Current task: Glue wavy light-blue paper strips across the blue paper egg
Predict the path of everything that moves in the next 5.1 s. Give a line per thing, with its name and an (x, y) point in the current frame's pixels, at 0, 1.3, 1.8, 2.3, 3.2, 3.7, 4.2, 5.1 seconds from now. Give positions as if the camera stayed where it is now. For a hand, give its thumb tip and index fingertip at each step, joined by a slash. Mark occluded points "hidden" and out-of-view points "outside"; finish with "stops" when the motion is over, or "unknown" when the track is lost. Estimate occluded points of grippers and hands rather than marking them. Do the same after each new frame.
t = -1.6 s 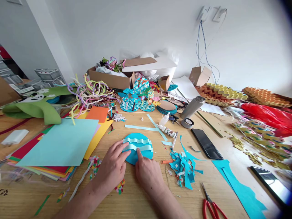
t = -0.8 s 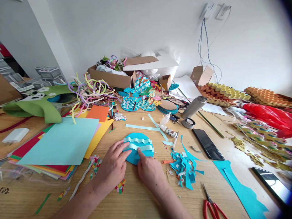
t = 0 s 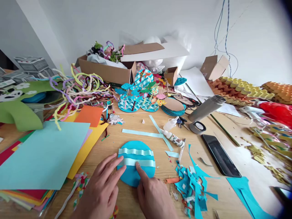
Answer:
left hand: (110, 180)/(128, 168) (110, 177)/(128, 165) (115, 188)/(133, 171) (130, 193)/(140, 176) (131, 193)/(141, 178) (132, 191)/(140, 171) (132, 190)/(141, 172) (131, 192)/(142, 168)
right hand: (143, 184)/(136, 164) (144, 182)/(137, 162) (165, 165)/(159, 153) (169, 162)/(161, 152) (160, 183)/(154, 165) (156, 180)/(151, 164) (154, 181)/(148, 164) (153, 181)/(146, 164)

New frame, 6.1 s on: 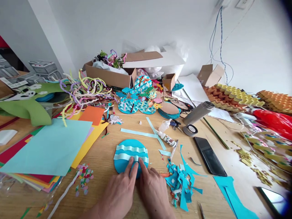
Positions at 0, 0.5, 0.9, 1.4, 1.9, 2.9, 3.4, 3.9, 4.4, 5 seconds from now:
left hand: (125, 183)/(138, 162) (124, 184)/(137, 164) (123, 183)/(136, 163) (124, 183)/(135, 165) (124, 182)/(135, 168) (127, 188)/(136, 174) (100, 168)/(113, 156) (103, 170)/(115, 158) (104, 171)/(117, 158) (104, 171)/(118, 157)
right hand: (145, 174)/(140, 159) (149, 177)/(140, 162) (146, 174)/(139, 160) (146, 174)/(140, 159) (145, 174)/(140, 160) (146, 170)/(139, 158) (147, 170)/(139, 158) (146, 167)/(141, 154) (128, 171)/(126, 155) (129, 173)/(126, 154)

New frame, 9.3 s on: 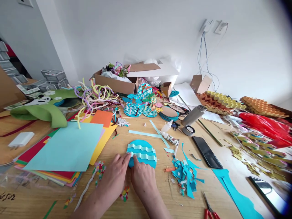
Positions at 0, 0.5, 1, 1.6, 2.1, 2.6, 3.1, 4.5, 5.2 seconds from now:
blue paper egg: (141, 155) (141, 155) (141, 157) (136, 152) (134, 156) (136, 164) (137, 169) (130, 176) (130, 173)
wavy light-blue paper strip: (141, 156) (141, 156) (141, 156) (136, 152) (133, 157) (135, 164) (135, 170) (127, 177) (128, 173)
left hand: (119, 169)/(133, 155) (118, 168)/(132, 153) (118, 163)/(125, 154) (125, 153)/(121, 143) (120, 151)/(116, 138) (124, 155)/(120, 141) (125, 157)/(122, 143) (126, 163)/(124, 142) (124, 159)/(122, 141)
right hand: (138, 166)/(135, 155) (155, 150)/(149, 144) (157, 141)/(152, 148) (154, 144)/(154, 154) (150, 154)/(146, 156) (149, 153)/(145, 155) (144, 158)/(141, 159) (141, 170)/(131, 161) (135, 171)/(131, 159)

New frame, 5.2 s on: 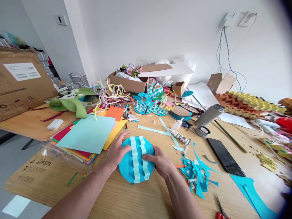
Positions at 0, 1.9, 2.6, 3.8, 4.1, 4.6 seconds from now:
blue paper egg: (137, 159) (139, 143) (143, 146) (148, 149) stops
wavy light-blue paper strip: (136, 159) (140, 144) (144, 143) (148, 148) stops
white glue bottle with label: (181, 137) (181, 137) (177, 134) (173, 145) (174, 145) (175, 147)
left hand: (133, 146)/(131, 132) (127, 138)/(127, 140) (137, 149)/(128, 136) (140, 165)/(145, 167) (137, 165)/(143, 169) (141, 168)/(150, 164)
right hand: (142, 156)/(139, 148) (157, 140)/(151, 140) (183, 139)/(179, 137) (171, 147)/(173, 143) (177, 147)/(175, 146) (175, 145)/(173, 145)

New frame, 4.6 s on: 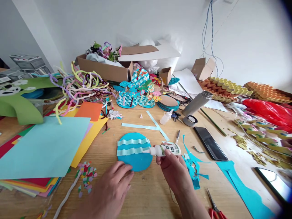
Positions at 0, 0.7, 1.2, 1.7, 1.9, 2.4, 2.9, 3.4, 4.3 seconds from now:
white glue bottle with label: (166, 150) (163, 157) (160, 158) stops
right hand: (166, 148)/(163, 145) (158, 155)/(161, 154) (153, 157)/(158, 155) stops

